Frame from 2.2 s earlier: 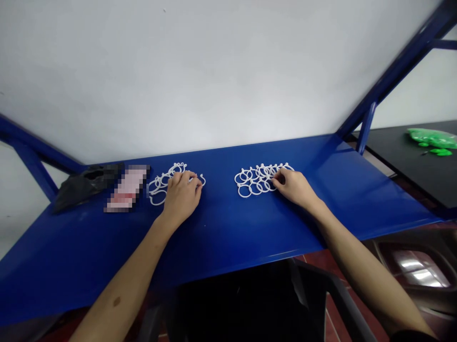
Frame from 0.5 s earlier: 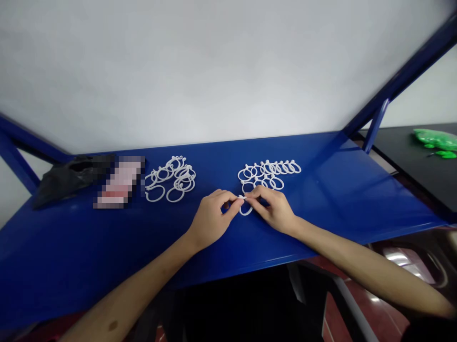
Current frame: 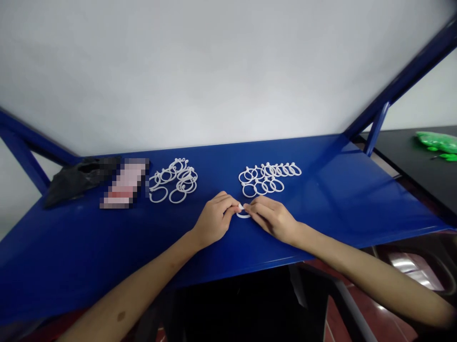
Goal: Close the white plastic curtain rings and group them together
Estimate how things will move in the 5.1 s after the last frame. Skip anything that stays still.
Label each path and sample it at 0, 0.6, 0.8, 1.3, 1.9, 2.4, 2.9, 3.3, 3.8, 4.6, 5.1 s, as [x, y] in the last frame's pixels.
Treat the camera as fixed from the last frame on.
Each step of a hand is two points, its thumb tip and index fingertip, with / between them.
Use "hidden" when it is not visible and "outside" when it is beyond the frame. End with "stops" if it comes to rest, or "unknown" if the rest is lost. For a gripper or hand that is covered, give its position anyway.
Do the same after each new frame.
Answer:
white plastic curtain ring: [243, 212] [284, 180] [282, 184] hidden hidden hidden hidden hidden hidden hidden hidden
white plastic curtain ring: hidden hidden hidden [226, 191] [242, 200] [242, 211] [284, 175] [291, 181] stops
left hand: [237, 203]/[239, 212] [194, 186]/[191, 185] [189, 187]/[193, 184] [232, 200]/[228, 202] [236, 198]/[232, 194] [237, 207]/[236, 214] [212, 183]/[214, 175] [193, 180]/[192, 180] [191, 177]/[191, 178] [216, 186]/[215, 188] [225, 186]/[220, 185]
right hand: [250, 213]/[248, 219] [287, 174]/[286, 175] [286, 180]/[287, 182] [257, 190]/[256, 187] [248, 201]/[245, 194] [248, 215]/[238, 213] [283, 171]/[278, 171] [295, 178]/[293, 180] [270, 176]/[269, 176] [226, 202]/[227, 193] [233, 192]/[233, 189]

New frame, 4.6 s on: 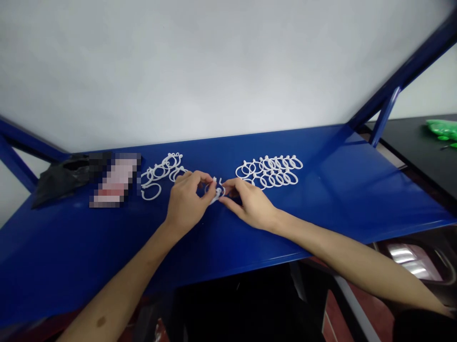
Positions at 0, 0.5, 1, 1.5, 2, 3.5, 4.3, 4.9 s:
white plastic curtain ring: [214, 189] [221, 188] [224, 196] [228, 181] [226, 180] [301, 177] stops
white plastic curtain ring: [216, 197] [225, 198] [227, 205] [223, 185] [226, 192] [210, 182] [219, 192] [224, 195]
left hand: [211, 182]/[209, 184] [220, 182]/[215, 181] [222, 189]/[220, 195] [222, 192]/[222, 177] [230, 193]/[224, 199] [212, 174]/[214, 181] [221, 184]/[219, 197] [223, 188]/[226, 190]
right hand: [221, 199]/[222, 189] [229, 188]/[229, 185] [232, 196]/[227, 198] [235, 181]/[233, 182] [234, 185]/[233, 186] [224, 201]/[227, 202] [224, 193]/[221, 187] [230, 193]/[224, 198]

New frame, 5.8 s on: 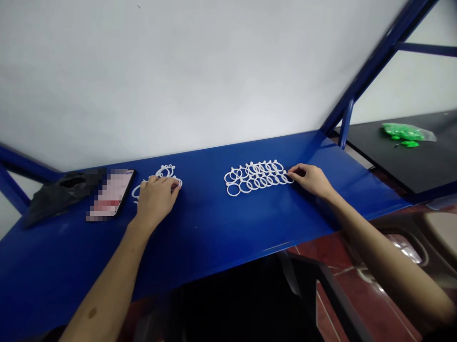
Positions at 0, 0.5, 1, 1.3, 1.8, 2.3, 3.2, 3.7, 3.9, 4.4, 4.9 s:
white plastic curtain ring: hidden hidden [205, 182] [209, 181] [211, 195] [220, 185] hidden hidden hidden hidden hidden
white plastic curtain ring: hidden hidden [175, 182] [175, 182] [175, 182] [175, 182] [198, 179] [207, 188] [207, 193] [221, 176] [250, 174]
left hand: [179, 186]/[178, 186] [177, 183]/[174, 186] [210, 192]/[207, 196] [206, 187]/[201, 189] [208, 189]/[210, 191] [204, 185]/[204, 182] [202, 187]/[201, 190] [205, 185]/[205, 184] [209, 187]/[209, 191] [196, 180]/[198, 178] [162, 182]/[161, 184]
right hand: [289, 173]/[289, 175] [289, 171]/[289, 173] [208, 190]/[210, 192] [213, 185]/[214, 178] [214, 194]/[213, 197] [226, 180]/[223, 182] [220, 184]/[221, 182] [218, 190]/[213, 183] [218, 193]/[213, 194] [229, 173]/[228, 174] [251, 169]/[250, 171]

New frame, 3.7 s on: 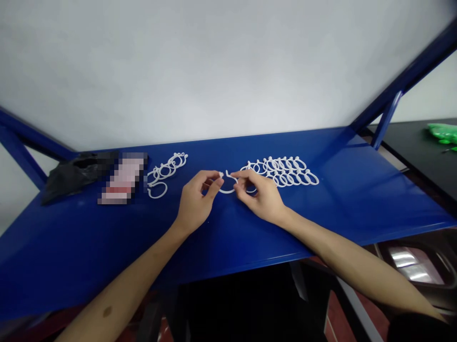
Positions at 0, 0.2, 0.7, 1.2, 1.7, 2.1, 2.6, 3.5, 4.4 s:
white plastic curtain ring: [227, 183] [227, 189] [243, 171] [272, 170] hidden hidden hidden hidden hidden
white plastic curtain ring: hidden hidden hidden hidden [212, 172] [228, 181] [230, 192] [282, 169] hidden
left hand: [222, 178]/[221, 177] [226, 182]/[225, 185] [212, 172]/[213, 170] [175, 171]/[173, 172] [218, 182]/[216, 186] [232, 191]/[231, 191] [230, 186]/[227, 192] [181, 172]/[181, 168] [235, 198]/[237, 198]
right hand: [236, 186]/[231, 177] [236, 189]/[230, 190] [249, 168]/[247, 168] [271, 165]/[269, 167] [244, 176]/[246, 175] [237, 183]/[237, 182] [237, 191]/[232, 193] [285, 167]/[281, 167] [237, 188]/[236, 190]

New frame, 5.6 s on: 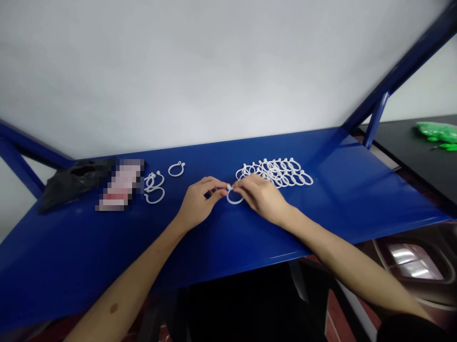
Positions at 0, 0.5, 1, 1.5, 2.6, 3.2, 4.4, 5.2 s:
white plastic curtain ring: [235, 195] [294, 169] hidden hidden hidden hidden hidden hidden
white plastic curtain ring: [176, 170] [176, 170] [195, 169] [229, 185] [302, 166] [307, 171] hidden hidden
white plastic curtain ring: hidden hidden hidden hidden hidden hidden [216, 181] [229, 197]
left hand: [227, 188]/[227, 189] [183, 176]/[182, 175] [198, 176]/[196, 179] [233, 198]/[234, 199] [172, 174]/[172, 165] [159, 181]/[158, 180] [207, 180]/[207, 175] [225, 192]/[228, 193]
right hand: [238, 188]/[235, 192] [293, 165]/[291, 167] [274, 163]/[272, 166] [237, 195]/[235, 194] [301, 161]/[299, 161] [307, 166]/[304, 166] [246, 178]/[244, 169] [233, 195]/[226, 195]

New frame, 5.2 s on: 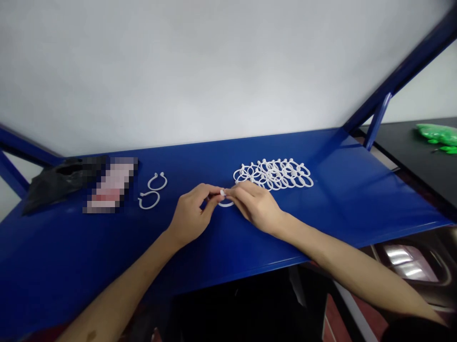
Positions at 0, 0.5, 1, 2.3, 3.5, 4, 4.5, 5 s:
white plastic curtain ring: [226, 199] [253, 177] [243, 182] [235, 181] stops
white plastic curtain ring: [157, 181] [157, 181] [168, 185] [223, 197] [266, 168] hidden hidden hidden
white plastic curtain ring: [149, 199] [149, 199] [149, 199] [149, 199] [149, 199] [177, 190] [224, 202] [227, 205]
left hand: [222, 194]/[225, 195] [161, 177]/[158, 172] [163, 179]/[163, 178] [220, 192]/[221, 190] [152, 191]/[146, 179] [177, 183]/[180, 183] [222, 195]/[217, 184] [221, 199]/[225, 203]
right hand: [230, 198]/[223, 197] [252, 170]/[250, 173] [245, 175]/[244, 178] [225, 196]/[227, 197] [265, 163]/[265, 165] [255, 168]/[254, 172] [228, 199]/[226, 194] [231, 207]/[226, 209]

